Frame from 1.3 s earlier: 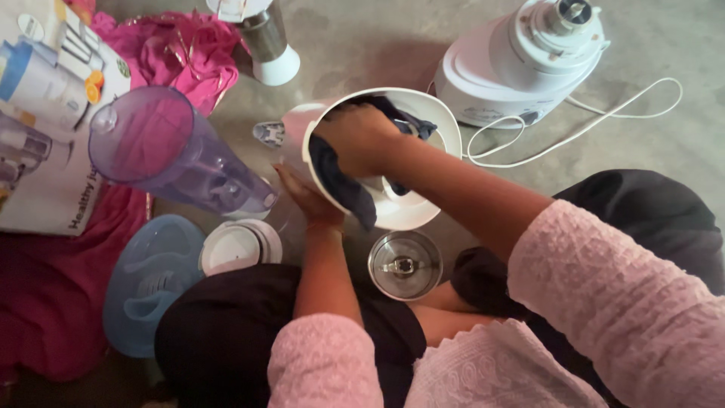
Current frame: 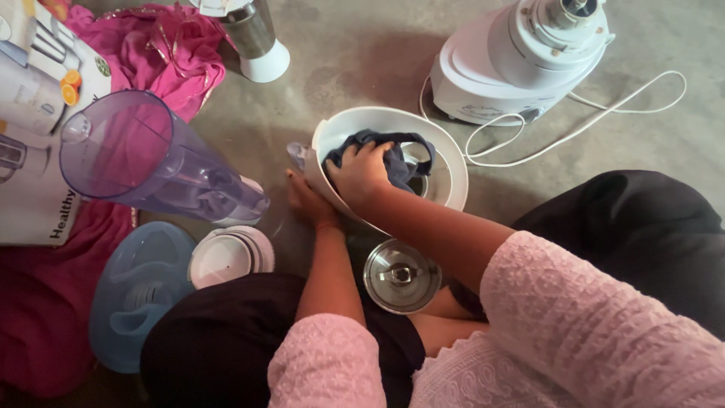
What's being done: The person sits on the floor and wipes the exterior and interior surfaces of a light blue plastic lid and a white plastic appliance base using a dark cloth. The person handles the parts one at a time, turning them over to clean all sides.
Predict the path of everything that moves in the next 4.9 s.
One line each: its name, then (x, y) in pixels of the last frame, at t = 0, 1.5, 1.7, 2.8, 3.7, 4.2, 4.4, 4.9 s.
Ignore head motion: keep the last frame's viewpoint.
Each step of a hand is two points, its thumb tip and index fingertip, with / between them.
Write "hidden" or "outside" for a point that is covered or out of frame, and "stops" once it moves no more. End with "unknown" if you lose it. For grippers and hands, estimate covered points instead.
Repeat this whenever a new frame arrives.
white plastic juicer housing: (387, 170) (398, 177) (401, 177) (411, 178) stops
dark cloth: (387, 159) (385, 166) (391, 165) (367, 156) (367, 171) (382, 161) (374, 166) (459, 163)
left hand: (291, 175)/(311, 171) (314, 144)/(323, 133) (316, 141)/(324, 129) (331, 139)/(339, 129) (346, 151)/(336, 129) (339, 163)/(338, 131) stops
right hand: (347, 194)/(331, 159) (335, 200)/(334, 189) (329, 187)/(334, 175) (372, 131)/(358, 129) (372, 177)/(370, 169) (375, 199)/(364, 187) (378, 187)/(380, 170) (470, 136)/(454, 131)

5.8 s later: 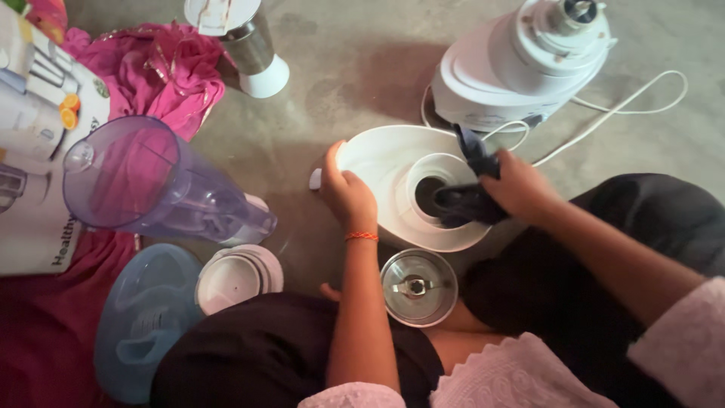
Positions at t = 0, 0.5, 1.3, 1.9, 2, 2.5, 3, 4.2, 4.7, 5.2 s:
white plastic juicer housing: (415, 187) (412, 186) (410, 185) (413, 188) (412, 187) (425, 199) (420, 197) (399, 168) (424, 167) (419, 177)
dark cloth: (472, 187) (451, 218) (401, 181) (443, 171) (439, 168) (445, 211) (427, 190) hidden (440, 197) (434, 197)
left hand: (342, 173)/(339, 143) (340, 176)/(336, 146) (337, 178)/(331, 149) (343, 175)/(339, 145) (343, 174)/(338, 145) (354, 171)/(357, 140) (351, 170)/(352, 143) (314, 191)/(286, 95) (375, 181)/(356, 120) (389, 170)/(355, 126)
right hand: (481, 179)/(496, 165) (453, 238)/(470, 236) (433, 206)/(409, 196) (453, 187)/(454, 154) (440, 195)/(441, 163) (468, 235)/(464, 237) (439, 219)/(431, 191) (471, 204)/(442, 135) (489, 168)/(454, 127) (485, 135)/(459, 139)

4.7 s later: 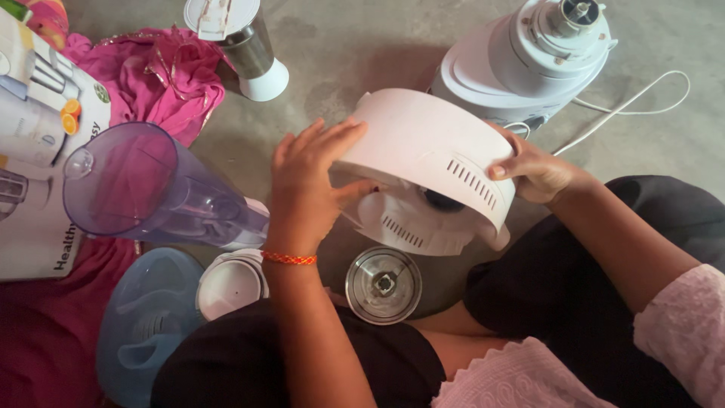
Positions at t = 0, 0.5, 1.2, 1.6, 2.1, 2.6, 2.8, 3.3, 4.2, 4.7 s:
white plastic juicer housing: (426, 170) (421, 180) (400, 182) (407, 183) (419, 197) (422, 183) (427, 190) (423, 186) (428, 187) (404, 186)
dark cloth: (442, 201) (436, 199) (485, 107) (465, 115) (376, 131) (461, 134) (382, 146) (492, 213) (500, 194) (508, 198)
left hand: (376, 185)/(357, 124) (390, 174)/(356, 130) (360, 156)/(327, 141) (373, 163)/(334, 142) (392, 174)/(346, 155) (395, 174)/(354, 142) (376, 158)/(353, 144) (404, 174)/(362, 143) (402, 166)/(363, 142) (358, 158)/(328, 159)
right hand: (491, 171)/(456, 130) (488, 137)/(461, 141) (490, 123)/(502, 87) (483, 119)/(469, 95) (372, 131)/(354, 122) (459, 151)/(452, 124) (389, 174)/(375, 139) (504, 172)/(504, 156) (505, 155)/(502, 145) (524, 160)/(521, 162)

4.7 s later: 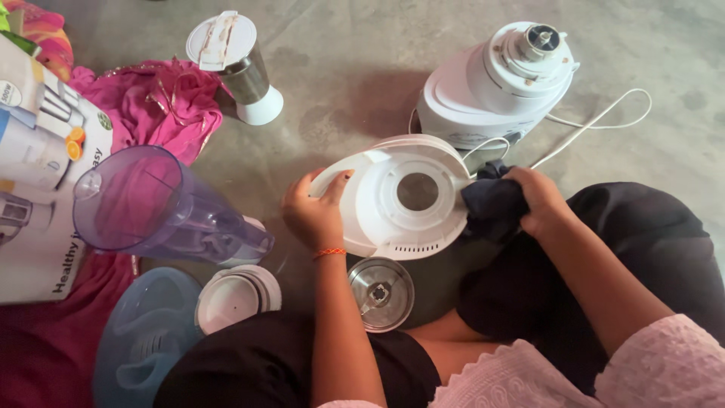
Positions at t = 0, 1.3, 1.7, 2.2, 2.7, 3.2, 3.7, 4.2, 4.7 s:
white plastic juicer housing: (394, 197) (384, 174) (400, 177) (404, 175) (407, 179) (418, 181) (425, 195) (413, 181) (413, 183)
dark cloth: (493, 206) (478, 152) (480, 136) (467, 139) (484, 129) (509, 121) (429, 146) (491, 164) (460, 173)
left hand: (349, 172)/(321, 173) (310, 170)/(305, 183) (319, 183)/(316, 180) (371, 172)/(336, 145) (342, 161)/(346, 148) (346, 161)/(349, 153) (359, 167)/(366, 153) (347, 162)/(350, 149) (350, 162)/(355, 152)
right hand: (506, 170)/(503, 172) (460, 169)/(461, 152) (465, 173)/(463, 154) (457, 178)/(452, 160) (508, 140)/(492, 93) (525, 107)/(519, 75) (408, 123)/(403, 113) (507, 150)/(498, 131) (498, 203)/(472, 175)

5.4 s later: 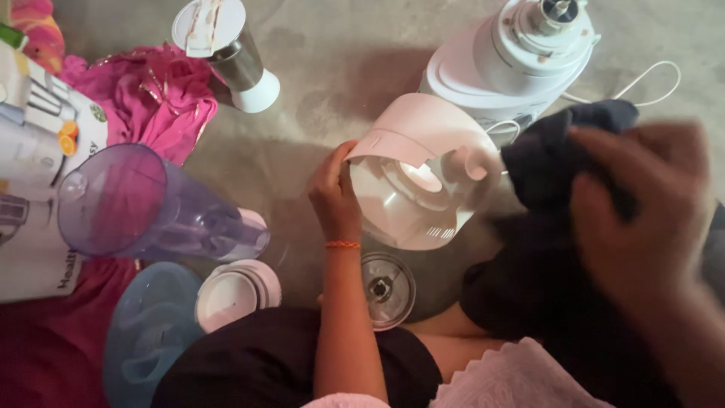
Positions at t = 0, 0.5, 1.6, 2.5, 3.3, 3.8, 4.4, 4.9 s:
white plastic juicer housing: (423, 172) (423, 167) (412, 160) (404, 152) (383, 152) (395, 148) (389, 147) (381, 145)
dark cloth: (561, 159) (444, 204) (498, 140) (495, 146) (442, 104) (451, 162) (448, 118) (426, 198)
left hand: (345, 158)/(350, 146) (345, 166)/(352, 145) (341, 164)/(343, 146) (333, 152)/(332, 160) (324, 165)/(328, 157) (329, 164)/(323, 155) (329, 169)/(319, 162) (319, 171)/(308, 165)
right hand: (561, 186)/(558, 151) (456, 227)/(453, 175) (494, 157)/(497, 131) (492, 129)/(489, 116) (429, 126)/(442, 88) (425, 183)/(463, 160) (451, 126)/(475, 104) (424, 207)/(422, 196)

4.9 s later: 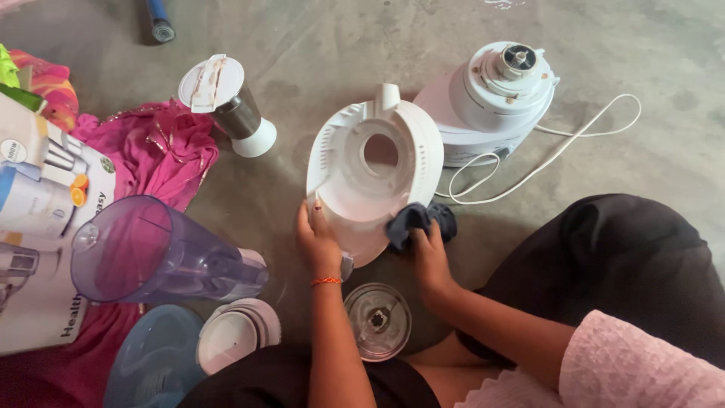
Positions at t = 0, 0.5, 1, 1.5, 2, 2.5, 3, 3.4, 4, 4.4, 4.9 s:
white plastic juicer housing: (374, 177) (382, 190) (392, 197) (405, 200) (401, 195) (399, 195) (398, 195) (400, 202) (401, 200) (378, 192) (353, 188)
dark cloth: (419, 224) (462, 173) (411, 212) (404, 241) (387, 247) (388, 250) (372, 235) (387, 212) (388, 235) (419, 239) (457, 205)
left hand: (316, 204)/(306, 199) (333, 193)/(320, 177) (346, 191)/(332, 174) (356, 191)/(342, 174) (348, 190)/(336, 174) (345, 193)/(334, 180) (336, 193)/(338, 178) (345, 193)/(345, 174) (363, 201)/(341, 177) (342, 195)/(325, 189) (322, 198)/(306, 191)
right hand: (418, 233)/(416, 223) (451, 179)/(455, 159) (443, 245)/(416, 209) (429, 249)/(419, 239) (403, 286)/(369, 257) (410, 273)/(381, 250) (393, 245)/(362, 213) (405, 228)/(391, 180) (425, 255)/(403, 234) (452, 224)/(424, 202) (477, 168)/(468, 162)

